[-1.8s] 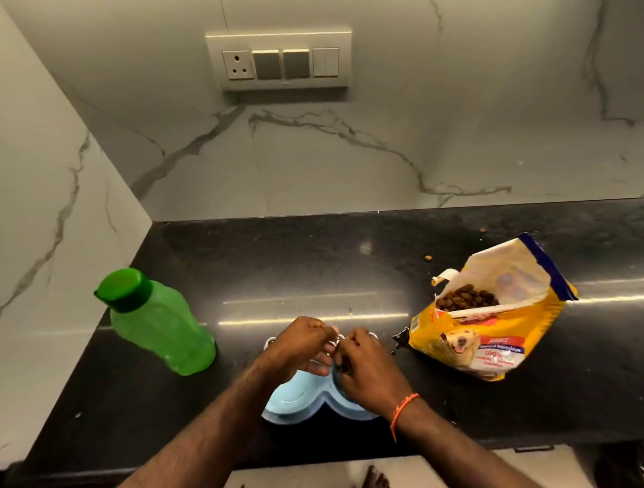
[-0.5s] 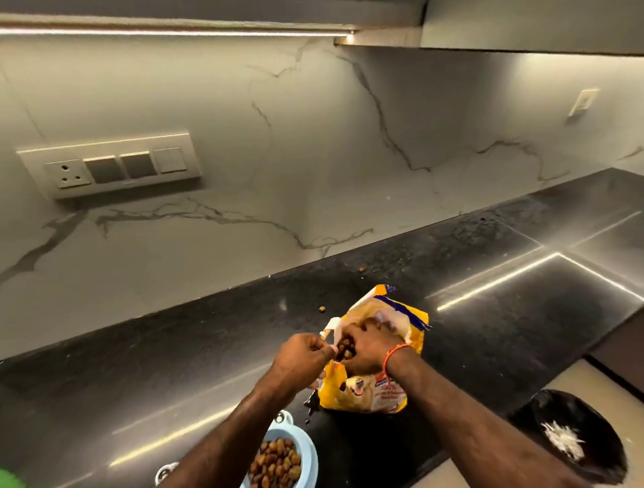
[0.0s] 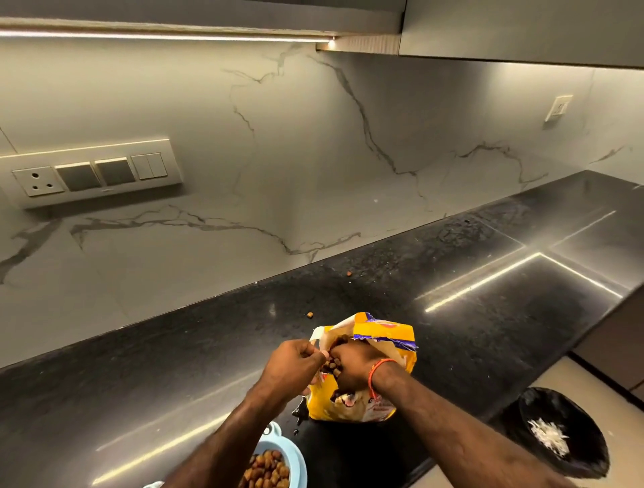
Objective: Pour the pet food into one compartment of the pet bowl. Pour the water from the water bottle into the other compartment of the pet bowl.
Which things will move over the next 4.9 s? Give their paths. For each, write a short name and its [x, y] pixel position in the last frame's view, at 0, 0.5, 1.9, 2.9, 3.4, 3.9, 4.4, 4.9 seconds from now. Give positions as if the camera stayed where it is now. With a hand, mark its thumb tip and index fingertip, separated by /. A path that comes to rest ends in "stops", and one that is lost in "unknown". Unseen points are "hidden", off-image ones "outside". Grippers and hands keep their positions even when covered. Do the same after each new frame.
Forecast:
yellow pet food bag: [360, 374] [358, 368] [357, 368] [346, 376] stops
handful of brown kibble: [333, 366] hidden [354, 346] [241, 476] outside hidden hidden hidden
left hand: [321, 351]/[323, 365] [322, 382]/[331, 389] [310, 366]/[313, 372] [224, 449]/[229, 465] [204, 469]/[212, 476] [146, 457]/[145, 455] outside outside
right hand: [332, 390]/[332, 364] [324, 360]/[327, 361] [338, 337]/[338, 332] outside/[237, 479] [260, 467]/[237, 479] outside/[168, 453] outside outside

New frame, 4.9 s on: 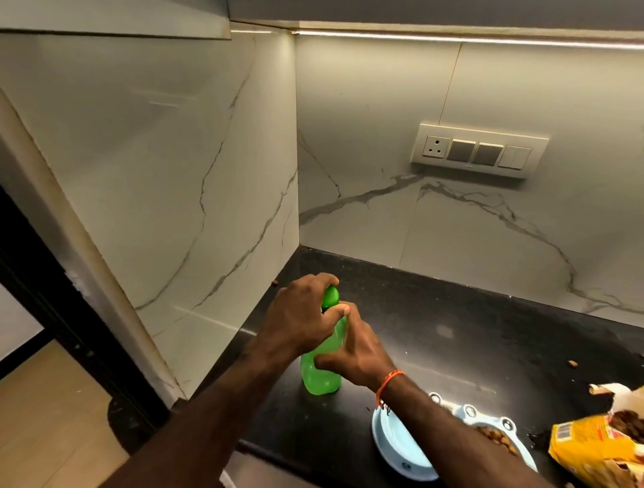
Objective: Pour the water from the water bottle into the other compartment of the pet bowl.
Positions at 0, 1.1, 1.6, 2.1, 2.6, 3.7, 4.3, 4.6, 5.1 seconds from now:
green plastic water bottle: [322, 352] [342, 370] [353, 380] [358, 380] [363, 392] outside outside outside outside
green bottle cap: [329, 296] [333, 300] [345, 314] [349, 309] [356, 326] [383, 364] [394, 381] [393, 384] [396, 393]
left hand: [348, 304]/[337, 273] [364, 295]/[326, 286] [372, 308]/[332, 299] [376, 324]/[362, 299] [353, 351]/[388, 330] [396, 334]/[386, 351] [406, 349]/[396, 372] [406, 353]/[397, 374] [410, 363]/[405, 380]
right hand: [316, 359]/[329, 313] [311, 372]/[345, 325] [326, 383]/[359, 335] [332, 387]/[362, 337] [337, 394]/[367, 344] [451, 479]/[466, 394] outside/[473, 414] outside/[475, 417] outside/[472, 426]

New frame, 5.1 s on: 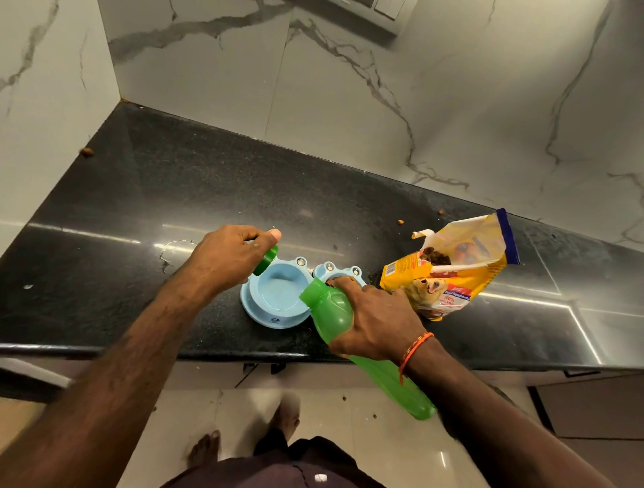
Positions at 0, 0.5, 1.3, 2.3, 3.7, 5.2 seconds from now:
green plastic water bottle: [364, 347] [368, 350] [379, 351] [389, 350] [324, 285] [212, 208]
green bottle cap: [266, 260] [267, 261] [270, 264] [271, 266] [308, 192] [216, 130]
left hand: [279, 227]/[274, 247] [282, 230]/[275, 248] [284, 232]/[279, 251] [287, 234]/[279, 247] [344, 185]/[319, 172] [254, 145]/[218, 107]
right hand: [328, 338]/[334, 276] [331, 339]/[336, 275] [339, 338]/[342, 270] [347, 338]/[352, 263] [307, 290]/[333, 218] [197, 217]/[221, 151]

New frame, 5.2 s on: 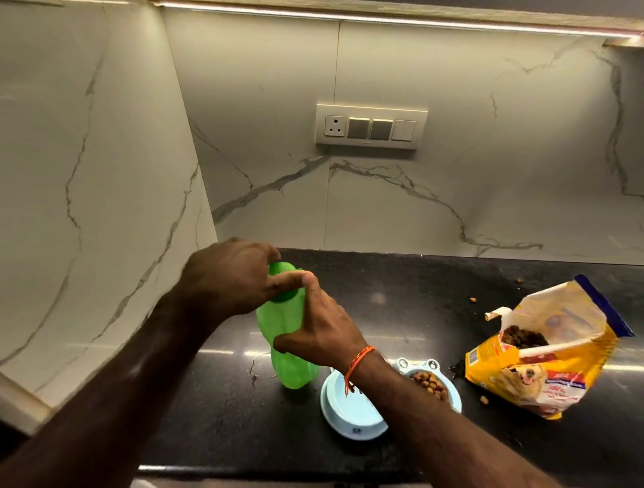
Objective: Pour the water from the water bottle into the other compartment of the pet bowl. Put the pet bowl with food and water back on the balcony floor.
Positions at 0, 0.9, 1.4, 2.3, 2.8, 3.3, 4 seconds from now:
green bottle cap: [283, 277] [284, 285] [288, 291] stops
left hand: [310, 281]/[283, 255] [300, 289]/[297, 272] [320, 293]/[291, 248] [383, 446]/[336, 353] [384, 436]/[345, 357] [385, 443]/[312, 363] outside
right hand: [276, 340]/[288, 283] [270, 343]/[287, 288] [343, 337]/[367, 276] [427, 444]/[433, 353] [432, 436]/[435, 356] [440, 431]/[433, 353] outside/[328, 407]

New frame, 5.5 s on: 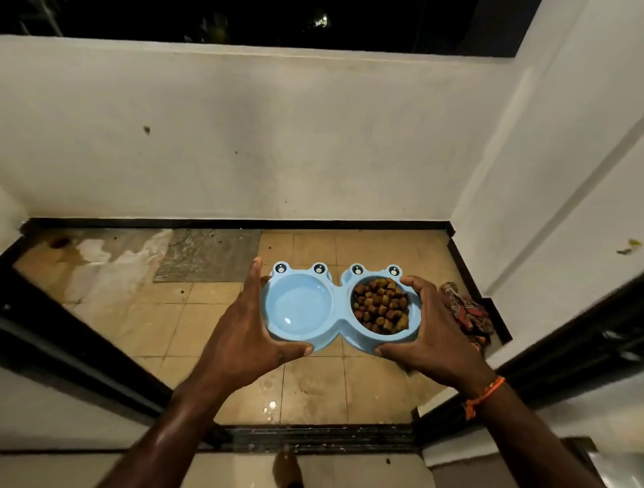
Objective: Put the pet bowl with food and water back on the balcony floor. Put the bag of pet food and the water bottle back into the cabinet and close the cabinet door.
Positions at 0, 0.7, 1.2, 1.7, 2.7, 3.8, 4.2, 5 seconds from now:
left hand: [315, 350]/[258, 252] [310, 229]/[280, 189] [310, 233]/[289, 212] [310, 262]/[298, 249] [309, 276]/[296, 266] [353, 133]/[337, 124] [395, 106]/[393, 83] [591, 171]/outside
right hand: [380, 353]/[402, 280] [341, 237]/[357, 200] [333, 235]/[343, 214] [326, 270]/[334, 255] [322, 280]/[331, 269] [360, 145]/[378, 124] [415, 113]/[451, 88] [626, 198]/outside

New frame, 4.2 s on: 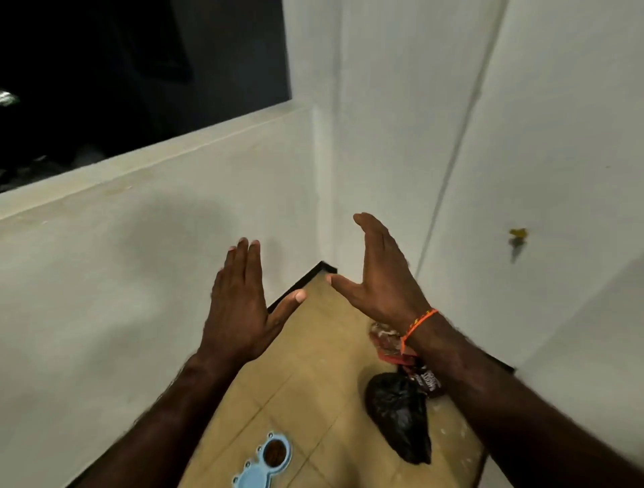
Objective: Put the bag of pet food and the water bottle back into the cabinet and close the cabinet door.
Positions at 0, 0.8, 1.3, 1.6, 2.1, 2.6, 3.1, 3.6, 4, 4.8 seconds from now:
left hand: [299, 289]/[253, 240] outside unknown

